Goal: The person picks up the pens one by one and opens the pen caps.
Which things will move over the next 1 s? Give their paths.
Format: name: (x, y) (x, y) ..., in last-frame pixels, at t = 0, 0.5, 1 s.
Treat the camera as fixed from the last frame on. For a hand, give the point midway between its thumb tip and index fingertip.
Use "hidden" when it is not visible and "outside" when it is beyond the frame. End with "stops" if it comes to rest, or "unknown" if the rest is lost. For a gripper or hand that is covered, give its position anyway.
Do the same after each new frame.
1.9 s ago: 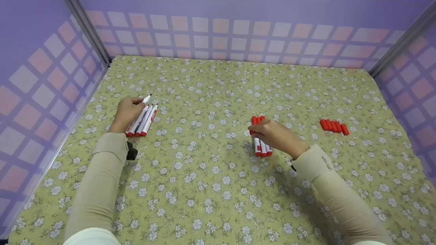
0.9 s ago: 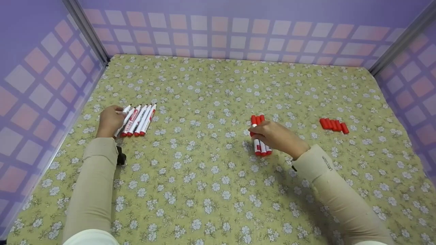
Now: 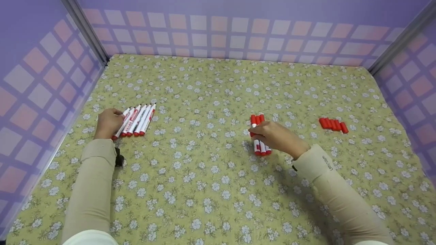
red marker cap: (251, 134) (254, 133) (263, 125)
left hand: (121, 112) (121, 109) (133, 104)
right hand: (248, 134) (250, 133) (258, 126)

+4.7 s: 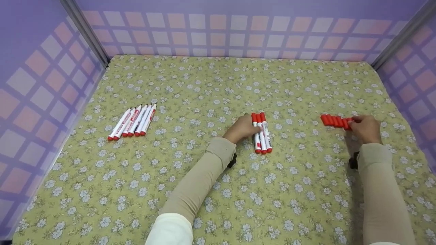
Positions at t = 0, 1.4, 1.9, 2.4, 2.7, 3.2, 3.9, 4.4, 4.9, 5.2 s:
white marker with red end: (257, 137) (251, 137) (249, 136) (248, 135) (244, 132) (239, 123) (239, 124) (239, 127) stops
red marker cap: (254, 117) (253, 116) (252, 117) (254, 116) (253, 113) (256, 115) (258, 123) (255, 126) hidden hidden
left hand: (256, 123) (251, 126) (249, 126) (250, 124) (249, 118) (249, 116) (250, 124) (249, 124) (247, 128) (249, 128)

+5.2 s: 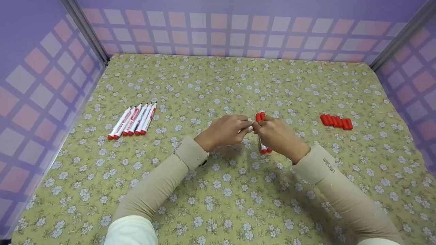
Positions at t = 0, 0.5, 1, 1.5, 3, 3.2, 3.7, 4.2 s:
white marker with red end: (240, 129) (240, 130) (232, 127) (219, 125) (167, 110) (156, 109) (137, 109) (124, 112)
left hand: (250, 128) (249, 129) (238, 125) (227, 120) (174, 102) (163, 100) (139, 99) (125, 104)

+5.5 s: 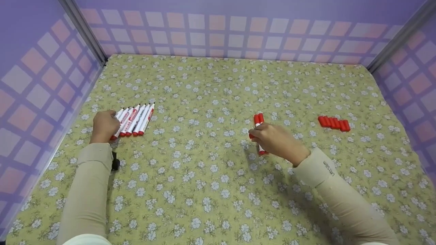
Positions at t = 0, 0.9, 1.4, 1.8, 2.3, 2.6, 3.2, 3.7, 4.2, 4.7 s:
red marker cap: (251, 136) (259, 132) (274, 122) (293, 114) (306, 111) (312, 112) (318, 119) stops
left hand: (113, 112) (130, 106) (166, 107) (201, 122) (225, 139) (235, 148) (245, 158) (248, 157) (248, 149) (249, 139)
right hand: (249, 136) (255, 132) (270, 121) (287, 114) (299, 109) (307, 109) (312, 117) (313, 119) (314, 117) (311, 116)

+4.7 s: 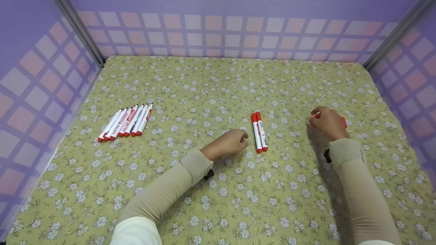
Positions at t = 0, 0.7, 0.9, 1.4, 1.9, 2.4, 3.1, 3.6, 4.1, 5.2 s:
white marker with red end: (257, 135) (257, 135) (257, 135) (258, 137) (255, 138) (251, 136) (246, 130) (237, 125) (238, 123) (240, 132)
red marker cap: (253, 117) (253, 117) (253, 117) (254, 117) (254, 117) (256, 116) (254, 114) (253, 113) (257, 117) (258, 131)
left hand: (246, 137) (252, 129) (255, 127) (255, 129) (254, 129) (253, 128) (247, 122) (245, 116) (249, 117) (250, 131)
right hand: (307, 114) (296, 115) (293, 115) (290, 116) (287, 117) (285, 118) (281, 118) (275, 118) (267, 118) (251, 132)

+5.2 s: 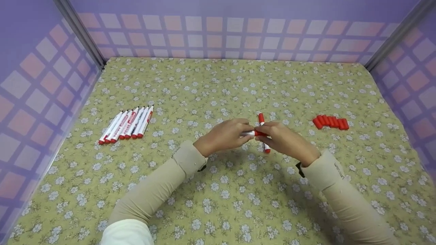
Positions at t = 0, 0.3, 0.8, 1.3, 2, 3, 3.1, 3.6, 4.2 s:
white marker with red end: (242, 134) (241, 137) (240, 141) (241, 141) (238, 138) (227, 133) (224, 132) (207, 125) (185, 120)
left hand: (252, 134) (251, 135) (249, 139) (250, 139) (250, 137) (234, 131) (231, 129) (214, 118) (191, 113)

